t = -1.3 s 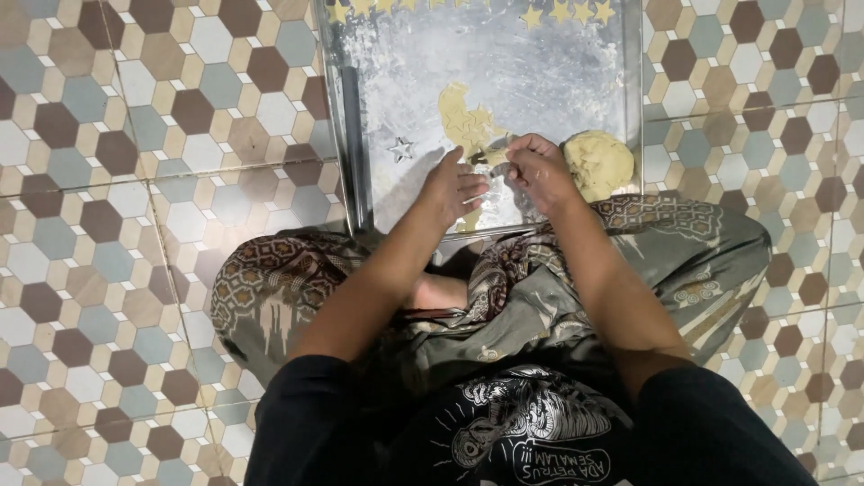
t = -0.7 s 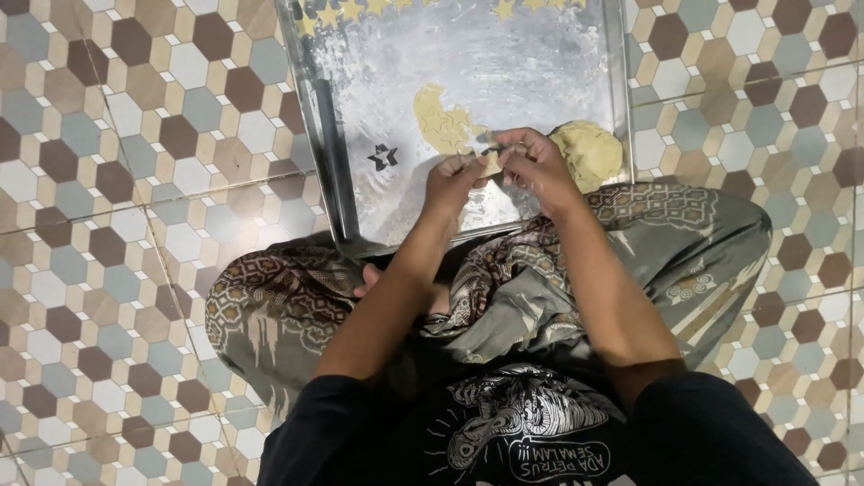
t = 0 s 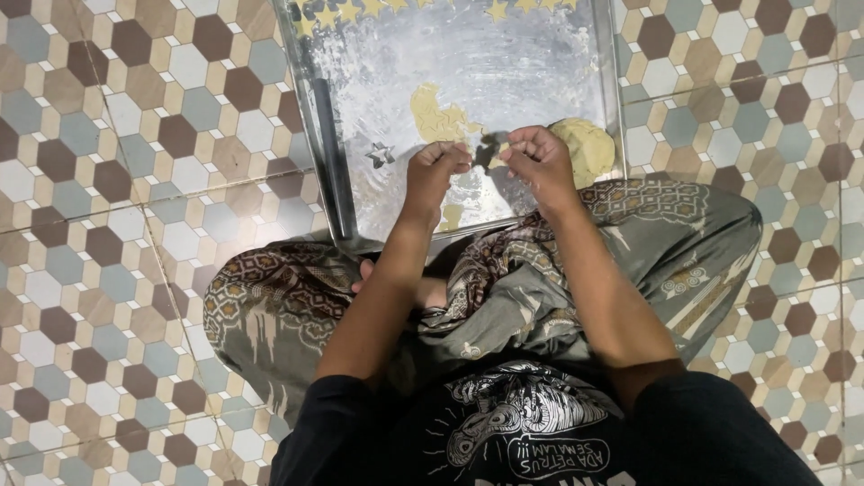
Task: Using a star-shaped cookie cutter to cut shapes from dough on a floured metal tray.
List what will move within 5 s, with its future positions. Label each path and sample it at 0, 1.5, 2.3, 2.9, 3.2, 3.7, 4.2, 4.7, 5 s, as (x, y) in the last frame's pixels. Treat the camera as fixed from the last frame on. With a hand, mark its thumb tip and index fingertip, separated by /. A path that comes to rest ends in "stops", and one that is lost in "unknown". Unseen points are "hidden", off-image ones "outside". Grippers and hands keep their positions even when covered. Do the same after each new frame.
star-shaped dough piece: (466, 149) (484, 13) (484, 26) stops
flat ragged dough piece: (444, 124) (444, 124) (444, 124) (444, 124) (444, 124) (444, 124) (450, 141) (449, 149) (445, 148)
left hand: (464, 155)/(467, 154) (487, 30)/(492, 1) (472, 21)/outside (411, 152)/(406, 141) (421, 161)/(421, 156) (435, 169)/(438, 170) (431, 169)/(437, 166) (421, 158)/(434, 164) (435, 168)/(436, 172)
right hand: (506, 153)/(510, 140) (477, 156)/(480, 146) (483, 152)/(483, 148) (494, 138)/(495, 125) (479, 152)/(478, 145) (475, 142)/(474, 145) (466, 142)/(468, 142) (459, 142)/(462, 144) (462, 150)/(465, 157)

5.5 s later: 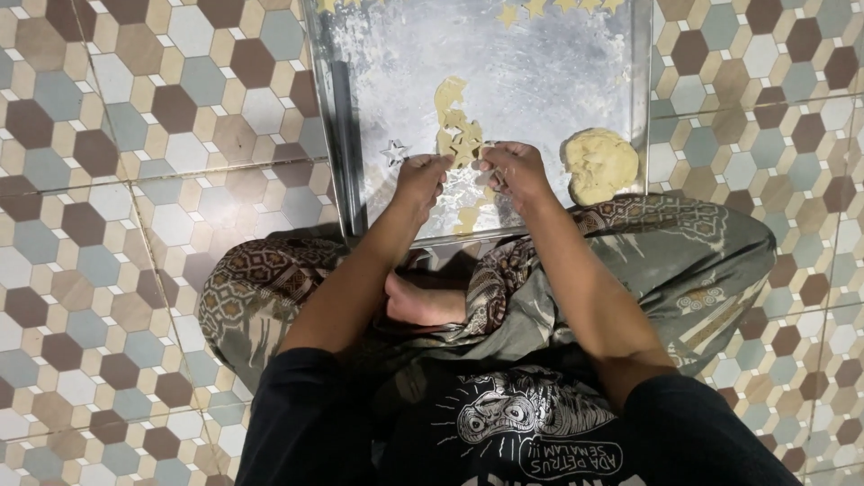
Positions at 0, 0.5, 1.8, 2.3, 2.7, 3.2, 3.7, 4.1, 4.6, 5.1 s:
star-shaped dough piece: hidden hidden hidden (457, 134) (499, 133) (480, 29) stops
flat ragged dough piece: (460, 140) (452, 143) (438, 143) (433, 143) (417, 155) (425, 150) (450, 150) (454, 150) (450, 153) (451, 158)
left hand: (450, 157)/(447, 164) (445, 160)/(443, 168) (424, 138)/(423, 140) (430, 143)/(424, 147) (423, 152)/(417, 156) (427, 146)/(427, 141) (444, 139)/(447, 144) (448, 145)/(451, 151) (447, 137)/(452, 145) (476, 155)/(468, 162)
right hand: (485, 152)/(486, 157) (503, 180)/(507, 191) (462, 134)/(458, 147) (467, 145)/(467, 149) (501, 138)/(506, 137) (503, 56)/(500, 59) (481, 139)/(461, 162) (462, 149)/(474, 159) (467, 148)/(479, 159) (477, 142)/(486, 156)

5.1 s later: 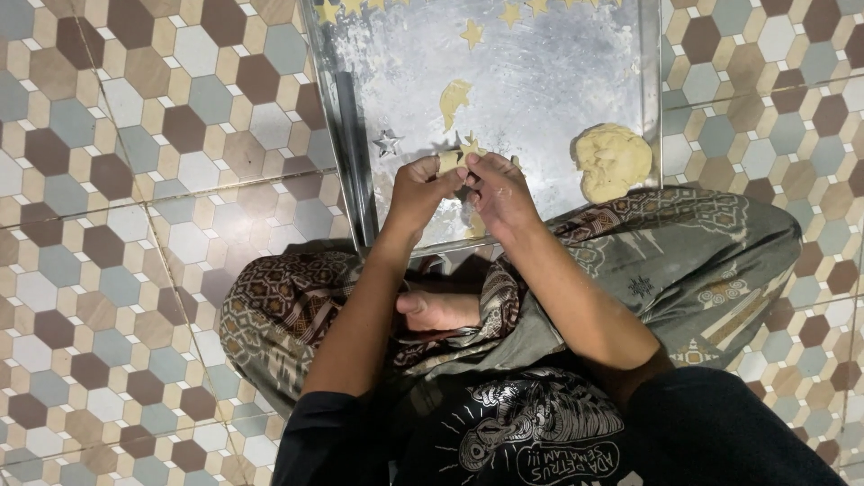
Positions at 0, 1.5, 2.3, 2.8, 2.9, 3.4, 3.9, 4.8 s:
star-shaped dough piece: (470, 147) (498, 189) (435, 43) stops
star-shaped dough piece: hidden hidden hidden (453, 167) (455, 173) (481, 154) (477, 158) (472, 166)
flat ragged dough piece: (448, 163) (435, 164) (423, 163) (434, 154) (436, 158) (457, 161) (491, 184) (496, 182)
left hand: (468, 167)/(462, 174) (471, 184)/(464, 166) (412, 142)/(423, 145) (439, 163)/(443, 148) (444, 170)/(447, 149) (434, 155)/(434, 141) (484, 177)/(469, 169) (466, 181)/(465, 181)
right hand: (469, 152)/(480, 167) (513, 195)/(512, 199) (448, 55)/(456, 57) (463, 166)/(460, 151) (465, 173)/(466, 166) (500, 151)/(499, 153) (494, 158)/(493, 158) (500, 153)/(500, 157)

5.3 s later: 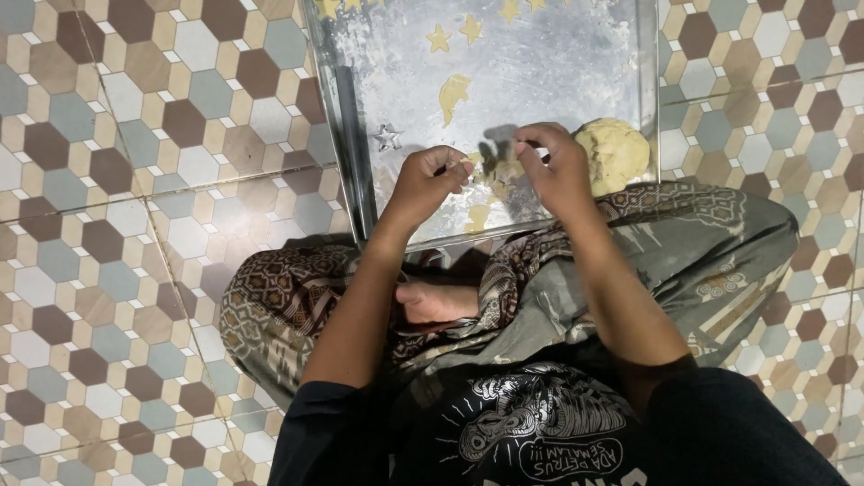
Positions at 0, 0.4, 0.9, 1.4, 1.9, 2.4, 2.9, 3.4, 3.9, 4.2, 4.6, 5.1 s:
star-shaped dough piece: (471, 28) (471, 28) (471, 28) (471, 28) (471, 28) (471, 28) (466, 22) (470, 10) stops
star-shaped dough piece: (439, 39) (439, 39) (439, 39) (439, 39) (439, 39) (439, 39) (439, 39) (437, 24) (447, 2) (443, 11) stops
star-shaped dough piece: (471, 161) (470, 178) (459, 160) (444, 131) (426, 81) (409, 35) stops
left hand: (465, 173)/(472, 170) (477, 189)/(477, 187) (457, 166)/(463, 164) (436, 128)/(438, 132) (417, 49)/(408, 22) (409, 72)/(391, 51) (405, 48)/(393, 42) (433, 32)/(424, 27) (444, 17)/outside (444, 97)/(426, 71) (444, 108)/(433, 87) (438, 104)/(434, 95)
right hand: (521, 145)/(517, 137) (483, 168)/(484, 176) (525, 168)/(516, 167) (514, 162)/(508, 159) (511, 166)/(507, 157) (504, 81)/(513, 69) (469, 32)/(481, 18) (482, 22)/outside (491, 68)/(487, 53) (475, 73)/(468, 55) (475, 77)/(468, 63) (501, 100)/(497, 91)

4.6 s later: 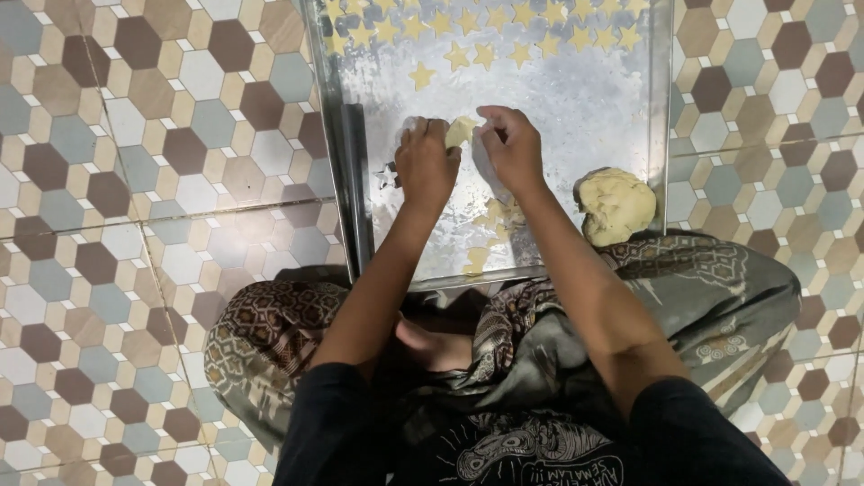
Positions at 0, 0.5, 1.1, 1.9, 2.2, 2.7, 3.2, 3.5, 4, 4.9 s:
left hand: (452, 151)/(443, 131) (447, 147)/(443, 138) (448, 145)/(443, 143) (469, 189)/(469, 187) (480, 224)/(482, 222) (461, 179)/(463, 181) (447, 146)/(443, 123) (457, 129)/(456, 118) (457, 132)/(454, 128) (447, 148)/(451, 132)
right hand: (486, 127)/(480, 113) (511, 153)/(506, 143) (514, 155)/(509, 145) (499, 156)/(494, 157) (500, 145)/(505, 149) (473, 126)/(473, 128) (482, 134)/(481, 134) (506, 192)/(517, 184) (523, 199)/(512, 181) (512, 178)/(506, 166)

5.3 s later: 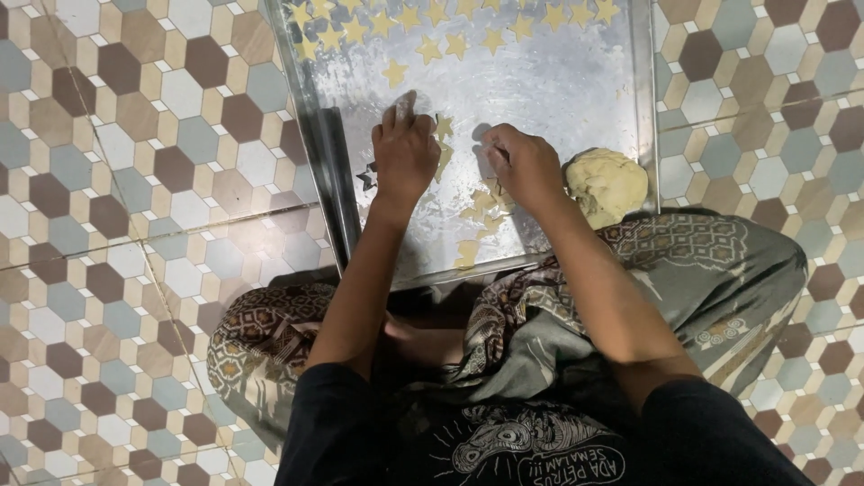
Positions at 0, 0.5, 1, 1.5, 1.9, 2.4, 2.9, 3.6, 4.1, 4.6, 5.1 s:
star-shaped dough piece: (443, 127) (443, 127) (445, 128) (448, 129) (445, 135) (440, 128) (364, 66) (367, 84) (361, 84) hidden hidden
left hand: (428, 137)/(428, 130) (446, 138)/(441, 120) (445, 129)/(442, 127) (442, 137)/(438, 115) (439, 152)/(434, 97) (431, 133)/(429, 113) (363, 68)/(349, 43) (347, 90)/(351, 56) (334, 82)/(333, 55) (383, 97)/(369, 91) (391, 75)/(389, 70)
right hand: (495, 154)/(488, 143) (474, 120)/(463, 106) (475, 130)/(469, 120) (462, 137)/(450, 125) (454, 140)/(462, 141) (458, 141)/(450, 122) (476, 139)/(467, 121) (479, 137)/(470, 119) (478, 134)/(469, 118) stops

